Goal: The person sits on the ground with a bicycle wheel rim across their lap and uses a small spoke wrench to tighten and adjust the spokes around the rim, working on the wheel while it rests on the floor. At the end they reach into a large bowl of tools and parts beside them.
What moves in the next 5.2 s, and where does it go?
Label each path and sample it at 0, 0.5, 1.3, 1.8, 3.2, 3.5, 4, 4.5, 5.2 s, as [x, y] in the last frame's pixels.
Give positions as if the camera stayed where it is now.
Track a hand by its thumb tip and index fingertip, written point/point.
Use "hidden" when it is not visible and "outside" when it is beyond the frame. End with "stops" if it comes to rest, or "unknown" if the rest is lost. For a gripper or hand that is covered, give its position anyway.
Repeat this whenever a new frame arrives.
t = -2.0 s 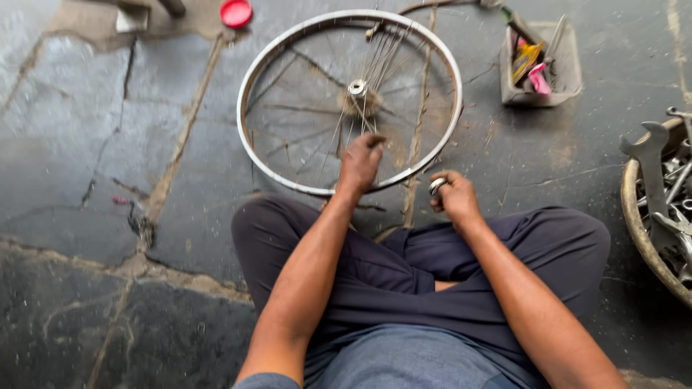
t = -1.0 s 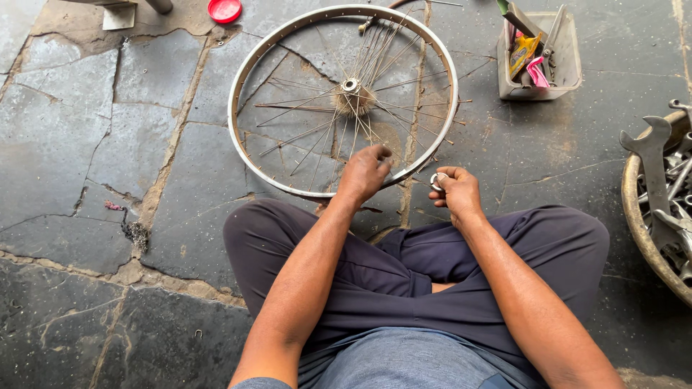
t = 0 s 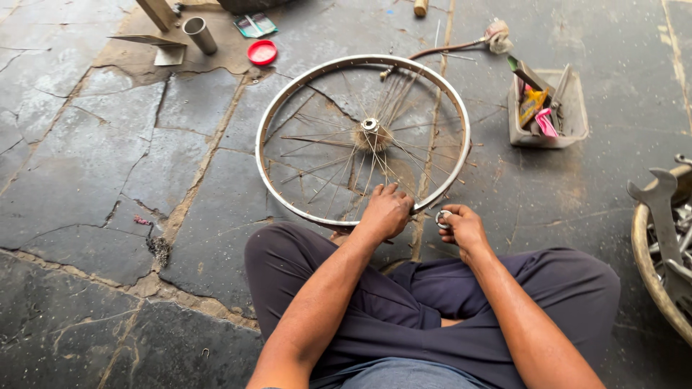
round metal spoke wrench: [444, 218] [440, 221] [427, 223] [430, 231] [427, 220] [426, 223] [430, 222] [434, 225] [437, 227]
left hand: [407, 215]/[406, 207] [390, 234]/[386, 219] [401, 231]/[392, 214] [401, 231]/[391, 215] [401, 230]/[391, 215] [401, 230]/[392, 214] [402, 229]/[392, 216] [418, 225]/[427, 211] [426, 224]/[428, 217]
right hand: [446, 215]/[443, 209] [440, 215]/[437, 210] [430, 219]/[424, 216] [433, 228]/[430, 225] [427, 223]/[429, 226] [428, 223]/[432, 228] [430, 229]/[437, 229] [432, 230]/[441, 228] [440, 221]/[431, 227]

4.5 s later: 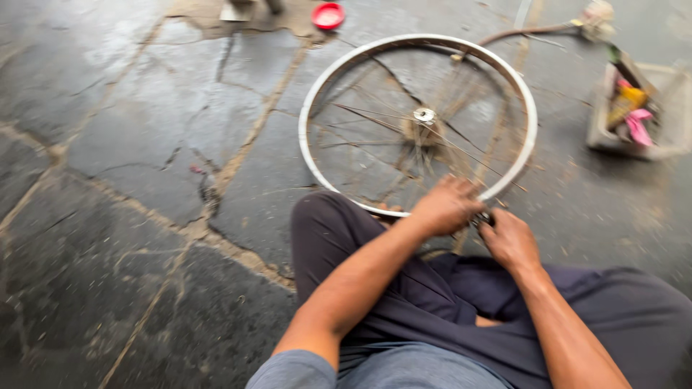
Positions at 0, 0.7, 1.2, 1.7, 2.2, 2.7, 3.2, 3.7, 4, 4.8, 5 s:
spoked bicycle wheel: [418, 126] [418, 129] [407, 131] [398, 136] [390, 141] [406, 127] [420, 129] [410, 131] stops
round metal spoke wrench: [484, 219] [486, 222] [489, 213] [495, 209] [500, 204] [490, 210] [486, 218] [478, 220] stops
left hand: [468, 216]/[480, 204] [476, 217]/[480, 210] [485, 220]/[497, 208] unknown
right hand: [482, 224]/[491, 224] [490, 216]/[479, 222] [476, 195]/[469, 208] [466, 195]/[472, 208] [466, 200]/[479, 212] [472, 196]/[482, 206] [485, 200]/[478, 213] [474, 214]/[482, 225] [467, 221]/[481, 225] stops

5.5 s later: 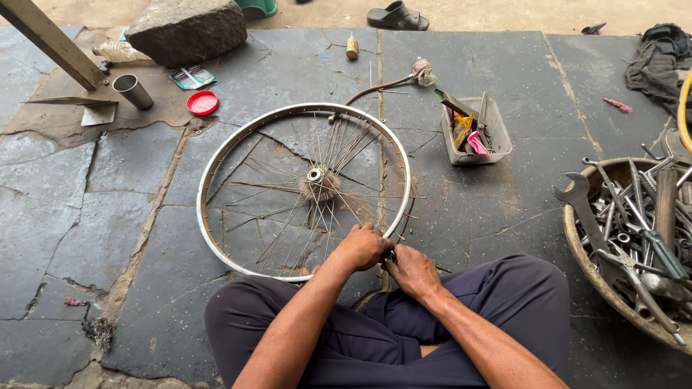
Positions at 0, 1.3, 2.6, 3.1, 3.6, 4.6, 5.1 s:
left hand: [381, 257]/[387, 251] [379, 251]/[386, 248] [382, 257]/[394, 238] [376, 252]/[394, 237] [378, 251]/[394, 238] [378, 252]/[392, 241] [379, 254]/[392, 225]
right hand: [383, 265]/[396, 258] [397, 241]/[387, 261] [391, 254]/[387, 248] [390, 257]/[388, 248] [390, 259]/[386, 254] [392, 255]/[385, 252] [392, 250]/[388, 248]

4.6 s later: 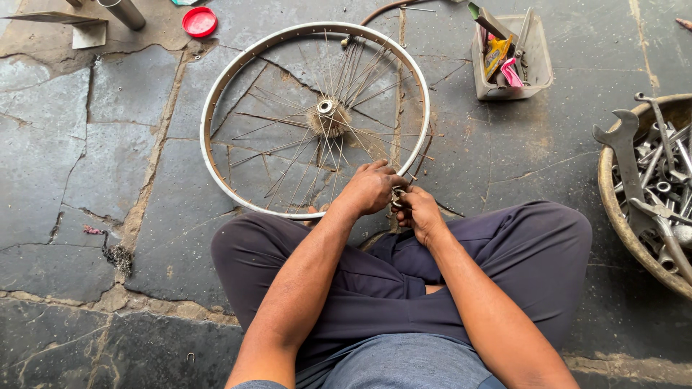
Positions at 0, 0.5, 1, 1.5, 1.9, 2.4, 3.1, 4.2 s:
left hand: [389, 193]/[405, 182] [389, 195]/[405, 165] [394, 198]/[399, 159] [391, 202]/[393, 168] [385, 174]/[384, 150] [381, 164]/[377, 144] [382, 165]/[378, 145] [394, 199]/[401, 185]
right hand: [403, 196]/[397, 193] [404, 191]/[400, 189] [404, 191]/[399, 192] [395, 201]/[390, 195] [390, 209]/[396, 203] [395, 209]/[402, 201] [410, 191]/[400, 190] [401, 199]/[408, 188]

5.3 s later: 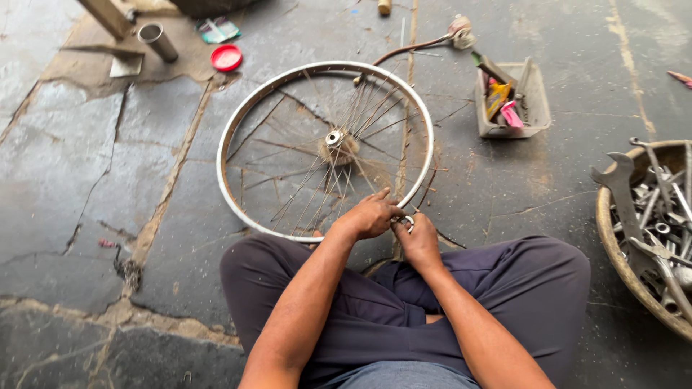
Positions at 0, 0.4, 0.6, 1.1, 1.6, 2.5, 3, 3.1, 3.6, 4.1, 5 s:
round metal spoke wrench: [405, 223] [403, 228] [425, 219] [429, 221] [419, 216] [415, 217] [418, 210] [419, 210] [421, 214] [420, 212] [409, 218]
left hand: [392, 224]/[405, 214] [392, 218]/[403, 210] [389, 206]/[398, 191] [370, 178]/[367, 165] [384, 187]/[380, 175] [389, 191]/[385, 179] [390, 195]/[385, 182] [390, 195]/[386, 182] [391, 195]/[387, 182] [407, 220]/[419, 198] [402, 217]/[415, 204]
right hand: [396, 225]/[407, 228] [402, 232]/[404, 227] [428, 220]/[426, 214] [428, 217]/[429, 207] [425, 210]/[422, 205] [423, 216]/[417, 210] [421, 209]/[419, 199] [423, 210]/[421, 200] [424, 212]/[422, 205] [425, 212]/[430, 201] [421, 208]/[419, 224]

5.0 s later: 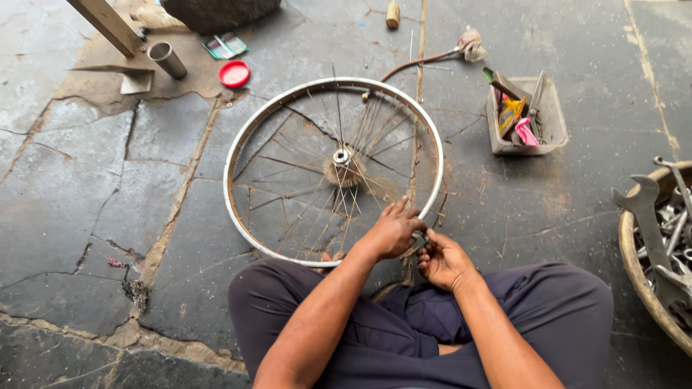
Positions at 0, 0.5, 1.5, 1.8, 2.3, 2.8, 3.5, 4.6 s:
right hand: [431, 229]/[429, 245] [423, 247]/[427, 240] [424, 235]/[423, 243] [427, 244]/[433, 237] [435, 227]/[416, 253] [419, 242]/[428, 242] [441, 225]/[422, 248] [440, 225]/[419, 250]

